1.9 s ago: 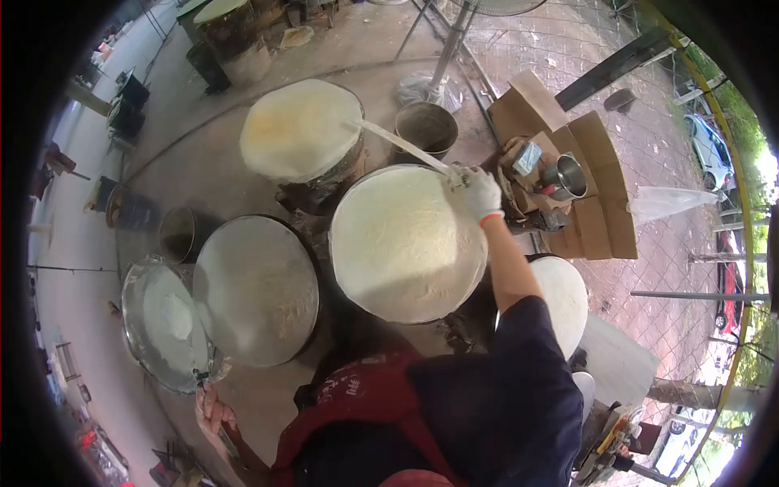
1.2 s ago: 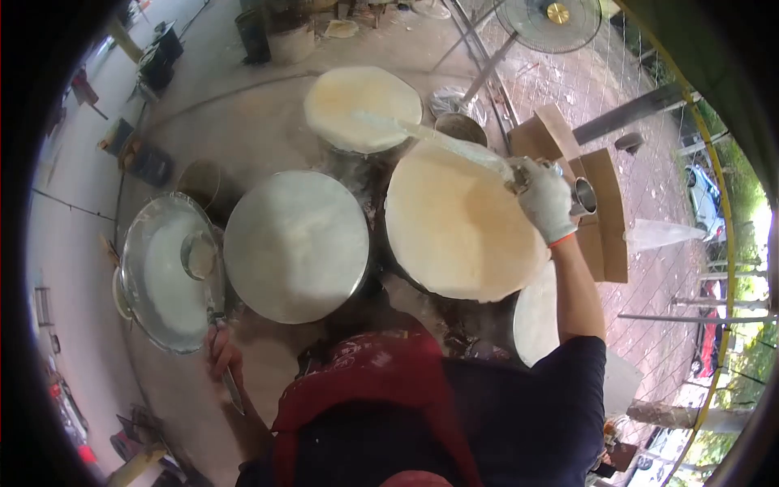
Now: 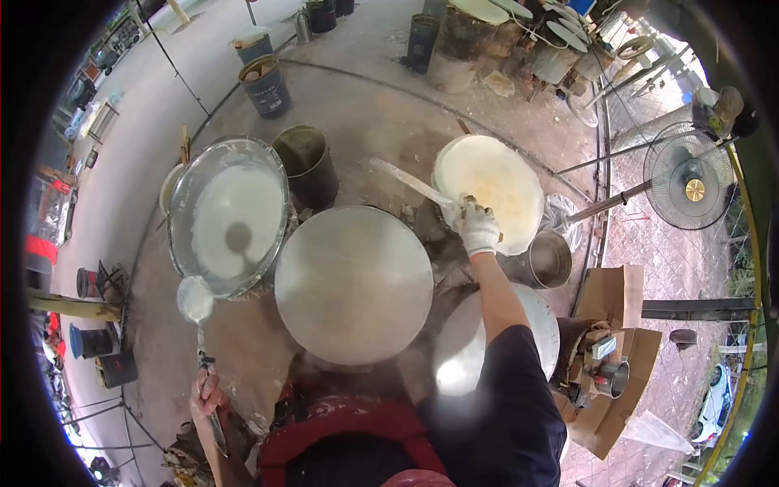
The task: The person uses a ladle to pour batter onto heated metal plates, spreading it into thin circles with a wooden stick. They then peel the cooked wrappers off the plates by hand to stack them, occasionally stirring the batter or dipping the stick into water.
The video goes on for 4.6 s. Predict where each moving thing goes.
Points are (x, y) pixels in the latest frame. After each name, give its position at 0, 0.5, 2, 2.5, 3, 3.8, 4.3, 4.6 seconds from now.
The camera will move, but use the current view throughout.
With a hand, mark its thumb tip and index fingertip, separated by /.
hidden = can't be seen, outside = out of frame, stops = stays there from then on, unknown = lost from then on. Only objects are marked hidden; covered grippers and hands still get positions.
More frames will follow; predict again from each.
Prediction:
metal ladle: (201, 343) (207, 264) (94, 224) (229, 285) (529, 420) (500, 307) (437, 316) (427, 327)
wooden spreading stick: (416, 185) (314, 260) (200, 338) (358, 403) (512, 443) (539, 390) (532, 368) (541, 373)
left hand: (194, 372)/(205, 374) (197, 280)/(196, 280) (93, 232)/(99, 236) (215, 277)/(217, 301) (518, 425)/(507, 433) (476, 338)/(466, 334) (421, 349)/(415, 353) (412, 360)/(403, 362)
right hand: (463, 215)/(471, 205) (305, 325)/(326, 308) (206, 404)/(214, 399) (312, 445)/(334, 441) (466, 478)/(477, 468) (512, 419)/(513, 417) (506, 402)/(505, 397) (522, 405)/(521, 398)

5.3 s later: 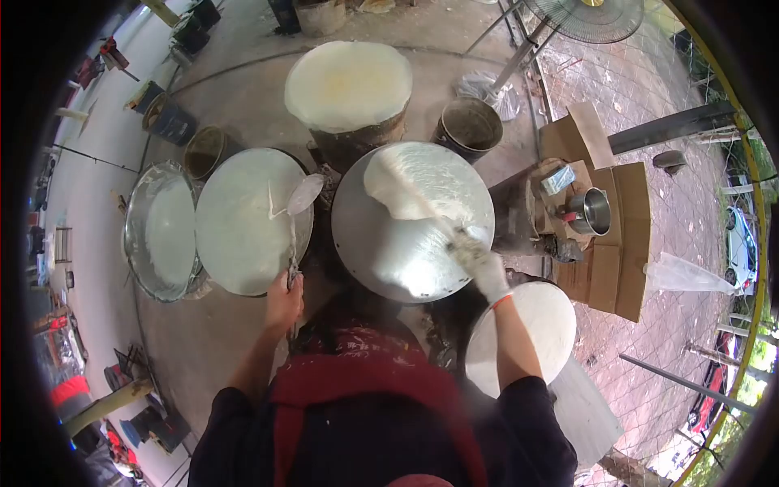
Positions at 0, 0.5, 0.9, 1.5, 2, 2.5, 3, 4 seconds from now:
metal ladle: (293, 241) (291, 240) (322, 220) (320, 268) (210, 246) (242, 277) (279, 286) (395, 224)
wooden spreading stick: (426, 205) (427, 189) (425, 197) (398, 259) (407, 264) (395, 284) (423, 282) (470, 277)
left hand: (300, 275)/(300, 284) (296, 270)/(293, 278) (315, 244)/(307, 242) (298, 294)/(290, 293) (213, 273)/(213, 281) (250, 304)/(252, 314) (286, 318)/(286, 325) (388, 245)/(381, 250)
right hand: (457, 253)/(458, 238) (462, 234)/(457, 226) (467, 247)/(465, 234) (382, 315)/(373, 315) (371, 299)/(364, 301) (396, 324)/(401, 323) (437, 324)/(447, 315) (471, 320)/(459, 321)

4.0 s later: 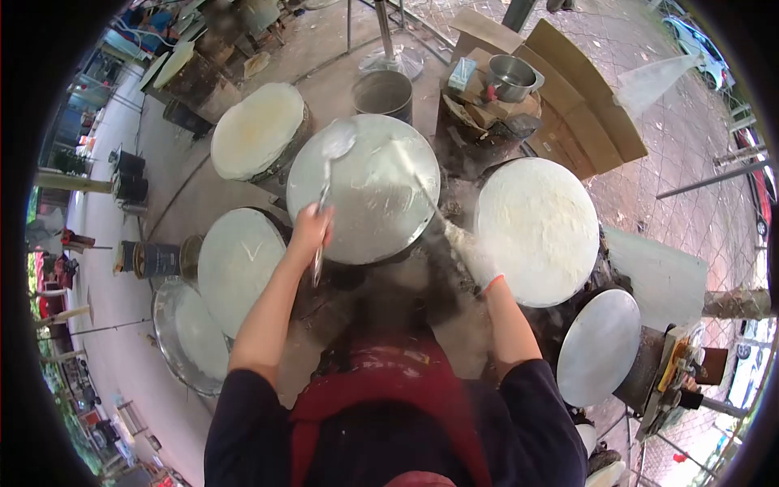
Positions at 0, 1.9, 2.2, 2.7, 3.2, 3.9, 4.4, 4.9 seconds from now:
metal ladle: (325, 189) (155, 336) (191, 332) (572, 434) (623, 381) (636, 313) (615, 303) (604, 319)
wooden spreading stick: (424, 191) (243, 303) (256, 367) (564, 428) (606, 398) (615, 376) (623, 373) (618, 352)
left hand: (331, 208)/(330, 217) (153, 348)/(164, 353) (181, 346)/(191, 354) (558, 439)/(548, 445) (617, 391)/(610, 388) (621, 322)/(618, 323) (598, 321)/(593, 324) (588, 341)/(583, 346)
right hand: (452, 228)/(447, 238) (287, 329)/(286, 321) (292, 384)/(294, 369) (522, 455)/(528, 448) (573, 419)/(577, 418) (588, 399)/(591, 396) (596, 400)/(599, 395) (600, 391)/(599, 382)

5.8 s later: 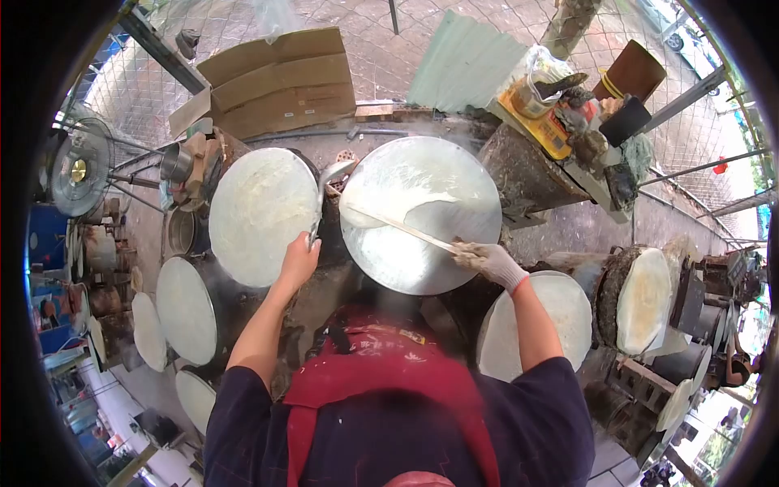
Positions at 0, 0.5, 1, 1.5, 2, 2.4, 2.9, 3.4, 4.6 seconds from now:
metal ladle: (319, 215) (332, 275) (262, 247) (248, 267) (293, 298) (310, 300) (316, 306) (339, 297) (358, 238)
wooden spreading stick: (408, 229) (413, 255) (344, 216) (369, 259) (438, 264) (460, 245) (463, 234) (464, 262) (432, 278)
left hand: (318, 240)/(311, 243) (318, 306)/(310, 303) (263, 284)/(266, 286) (252, 294)/(255, 301) (303, 324)/(305, 333) (321, 325)/(323, 331) (325, 334)/(327, 339) (345, 330)/(345, 335) (364, 241)/(360, 249)
right hand: (465, 258)/(457, 249) (464, 282)/(455, 276) (337, 265)/(336, 266) (364, 301)/(372, 308) (446, 305)/(450, 312) (468, 296)/(480, 290) (465, 284)/(475, 266) (467, 313)/(460, 309) (395, 322)/(399, 311)

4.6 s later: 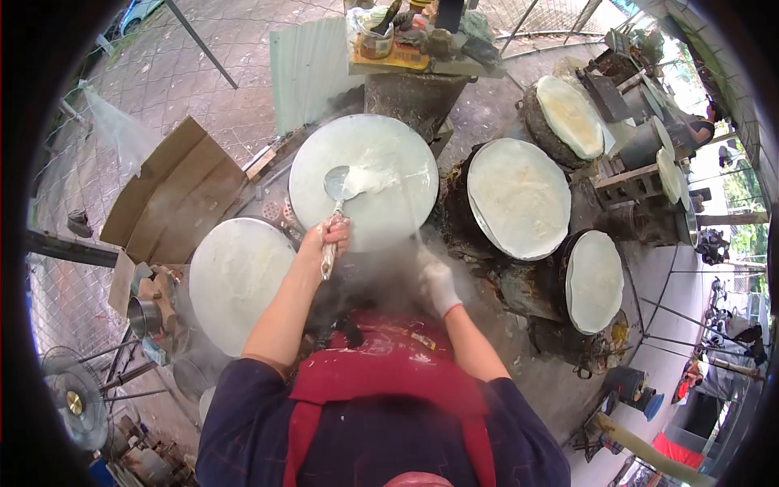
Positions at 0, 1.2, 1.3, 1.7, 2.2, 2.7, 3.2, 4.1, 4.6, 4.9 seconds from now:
metal ladle: (335, 217) (495, 196) (502, 186) (551, 190) (600, 233) (593, 228) (523, 201) (473, 357) outside outside
wooden spreading stick: (410, 207) (591, 190) (606, 179) (676, 263) (641, 280) (634, 261) (683, 156) (539, 99) (453, 330) (420, 485)
thin round cooked wrapper: (519, 198) (518, 200) (531, 200) (612, 258) (588, 283) (584, 281) (643, 228) (575, 115) hidden hidden
thin round cooked wrapper: (594, 281) (594, 281) (594, 281) (594, 281) (612, 268) (634, 252) (658, 232) hidden hidden hidden
left hand: (340, 216)/(343, 223) (477, 213)/(495, 217) (483, 197)/(501, 204) (539, 192)/(549, 203) (593, 243)/(600, 250) (585, 238)/(592, 246) (516, 217)/(522, 226) (480, 387)/(494, 380) outside outside
right hand: (414, 262)/(409, 254) (573, 223)/(583, 220) (585, 215)/(592, 207) (644, 287)/(647, 282) (622, 310)/(628, 308) (622, 297)/(625, 292) (678, 204)/(678, 198) (575, 131)/(578, 120) (500, 349)/(495, 331) (461, 472)/(445, 470)

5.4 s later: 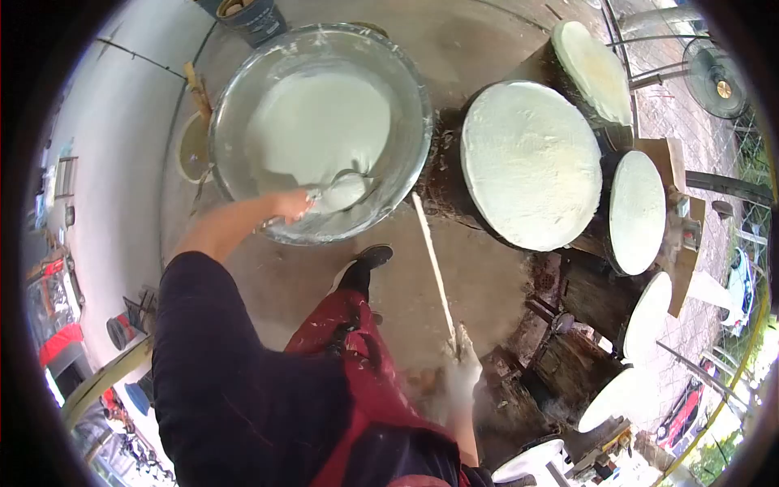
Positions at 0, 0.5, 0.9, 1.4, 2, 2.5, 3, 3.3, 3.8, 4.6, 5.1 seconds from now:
metal ladle: (315, 196) (314, 302) (124, 287) (599, 390) outside outside outside outside outside (502, 479) (487, 484)
wooden spreading stick: (435, 268) (352, 311) (492, 366) (521, 428) outside outside outside outside outside outside outside
left hand: (316, 205)/(306, 214) (304, 299)/(312, 311) (130, 302)/(165, 319) (581, 397)/(549, 409) outside outside outside outside (492, 486)/(491, 486) (493, 478)/(491, 478) (485, 482)/(488, 478)
right hand: (447, 347)/(462, 330) (373, 383)/(375, 366) (438, 436)/(452, 416) (465, 452)/(478, 447) outside outside outside outside outside outside outside

